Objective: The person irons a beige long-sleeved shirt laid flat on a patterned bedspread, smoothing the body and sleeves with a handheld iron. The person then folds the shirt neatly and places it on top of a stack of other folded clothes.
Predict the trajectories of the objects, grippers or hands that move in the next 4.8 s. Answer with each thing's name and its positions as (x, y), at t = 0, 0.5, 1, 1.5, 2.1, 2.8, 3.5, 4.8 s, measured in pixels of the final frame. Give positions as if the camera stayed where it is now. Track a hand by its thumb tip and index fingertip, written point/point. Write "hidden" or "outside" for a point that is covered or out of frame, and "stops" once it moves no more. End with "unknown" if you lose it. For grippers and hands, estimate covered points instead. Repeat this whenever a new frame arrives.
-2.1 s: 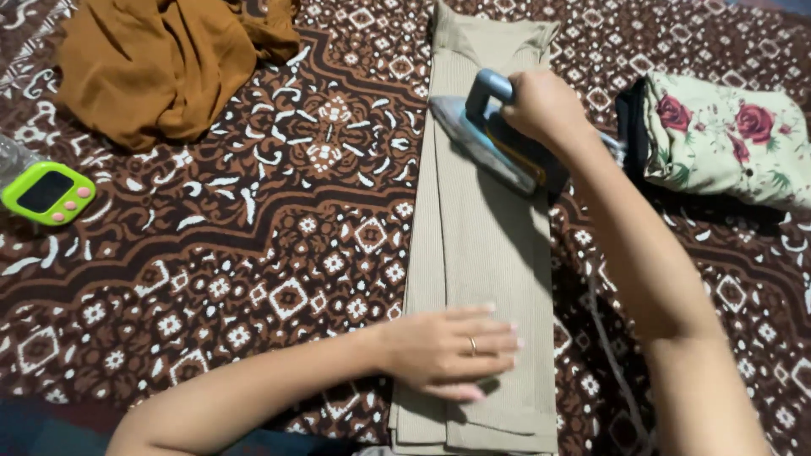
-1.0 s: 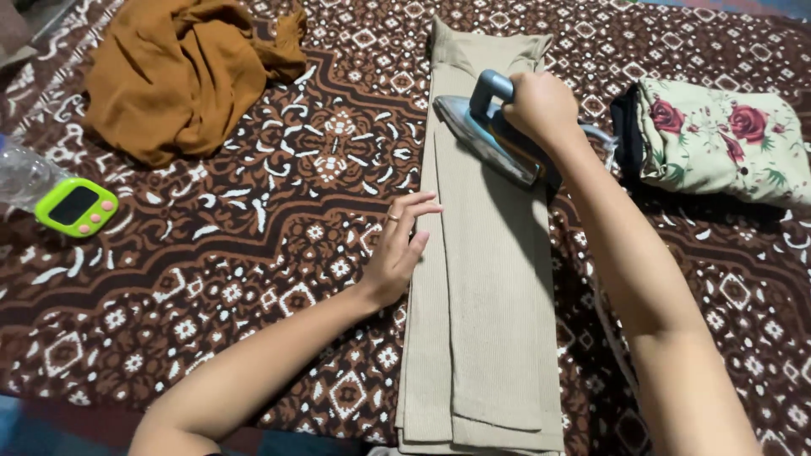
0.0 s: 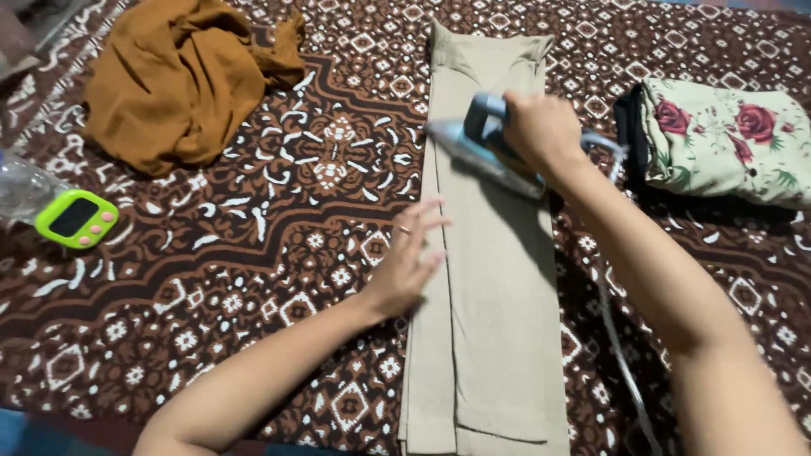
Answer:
blue-grey clothes iron: (497, 149) (509, 271) (512, 299) (545, 337) (509, 210) (486, 255) (479, 311) (476, 305)
left hand: (444, 253)/(455, 228) (437, 242)/(449, 217) (434, 233)/(446, 213) (432, 240)/(441, 231) (500, 409)/(518, 337) outside/(538, 439) outside outside
right hand: (514, 126)/(511, 109) (530, 268)/(529, 254) (552, 310)/(530, 271) (606, 337)/(578, 314) (514, 193)/(547, 175) (511, 225)/(515, 227) (507, 302)/(509, 288) (514, 276)/(508, 279)

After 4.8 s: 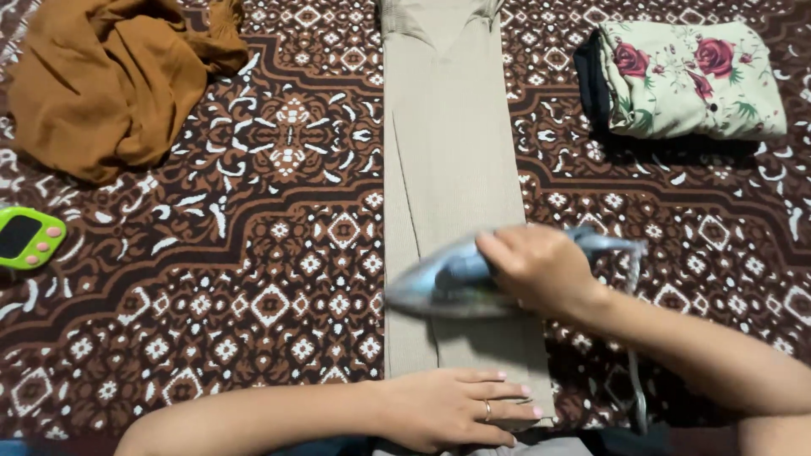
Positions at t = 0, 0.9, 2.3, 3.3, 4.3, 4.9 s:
blue-grey clothes iron: (469, 281) (528, 160) (490, 76) (432, 170) (488, 331) (526, 283)
left hand: (460, 437)/(512, 441) (457, 313)/(453, 244) (457, 316)/(455, 252) (424, 280)/(409, 223) (415, 263)/(406, 211) (443, 293)/(428, 223)
right hand: (504, 247)/(498, 250) (532, 128)/(535, 75) (499, 30)/(512, 15) (425, 142)/(425, 100) (494, 316)/(494, 240) (540, 268)/(545, 202)

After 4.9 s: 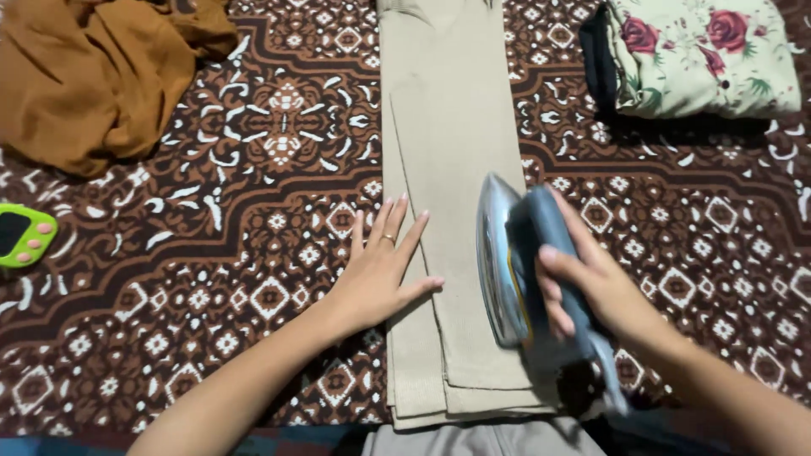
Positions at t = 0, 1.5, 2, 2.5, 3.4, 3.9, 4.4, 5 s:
blue-grey clothes iron: (528, 272) (503, 270) (433, 98) (504, 194) (472, 287) (426, 152) (486, 331) (529, 291)
left hand: (445, 283)/(428, 212) (448, 308)/(430, 231) (447, 319)/(428, 241) (451, 315)/(427, 233) (434, 277)/(393, 204) (433, 278)/(396, 204) (426, 275)/(399, 207) (443, 301)/(438, 237)
right hand: (543, 258)/(547, 190) (516, 247)/(510, 182) (424, 54)/(430, 10) (515, 167)/(492, 108) (478, 276)/(456, 211) (416, 119)/(421, 76) (496, 321)/(480, 249) (546, 270)/(549, 204)

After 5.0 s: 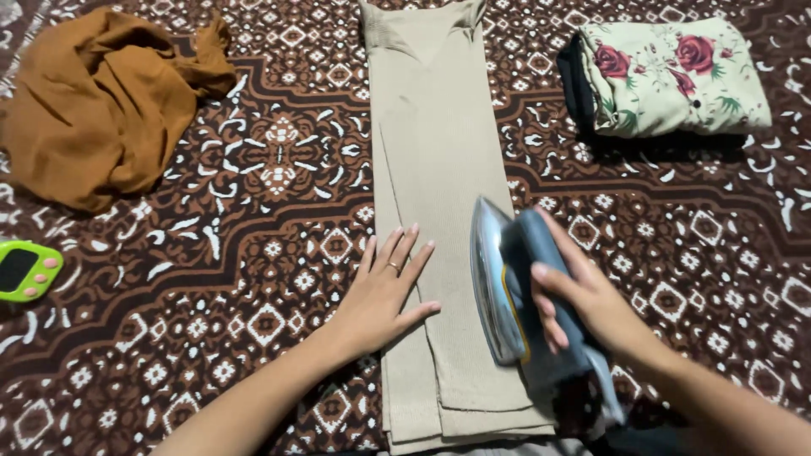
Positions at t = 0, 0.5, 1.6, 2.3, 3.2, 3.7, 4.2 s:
blue-grey clothes iron: (522, 291) (474, 98) (451, 109) (422, 142) (684, 262) (805, 231) (783, 224)
left hand: (440, 307)/(433, 244) (438, 312)/(431, 249) (435, 311)/(416, 246) (410, 280)/(408, 245) (363, 257)/(365, 218) (380, 338)/(386, 236) (424, 372)/(457, 362)
right hand: (536, 270)/(537, 207) (477, 58)/(492, 21) (449, 70)/(460, 36) (417, 106)/(419, 64) (779, 301)/(767, 262) outside/(800, 224) (585, 378)/(551, 379)

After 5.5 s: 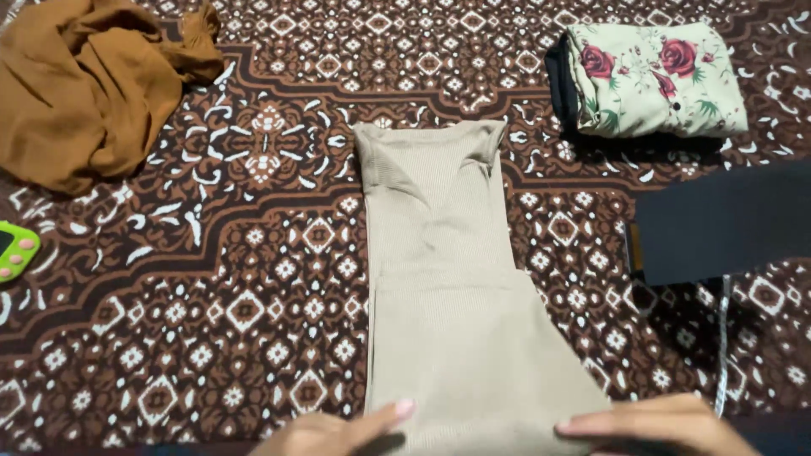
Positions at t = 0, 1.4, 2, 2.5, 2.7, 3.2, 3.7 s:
beige long-sleeved shirt: (450, 310) (432, 194) (487, 307) outside (666, 86) (657, 78) (668, 58)
stack of folded floral and dark clothes: (649, 82) (649, 82) (649, 82) (649, 82) (649, 82) (649, 82) (601, 66)
left hand: (361, 443)/(400, 397) (405, 200)/(368, 194) (424, 322)/(431, 297) outside (633, 94)/(597, 65) (635, 88)/(582, 29) (638, 45)/(572, 17)
right hand: (597, 453)/(567, 414) (478, 200)/(504, 207) (584, 279)/(557, 289) outside (756, 82)/(738, 113) (711, 76)/(722, 70) (722, 49)/(707, 71)

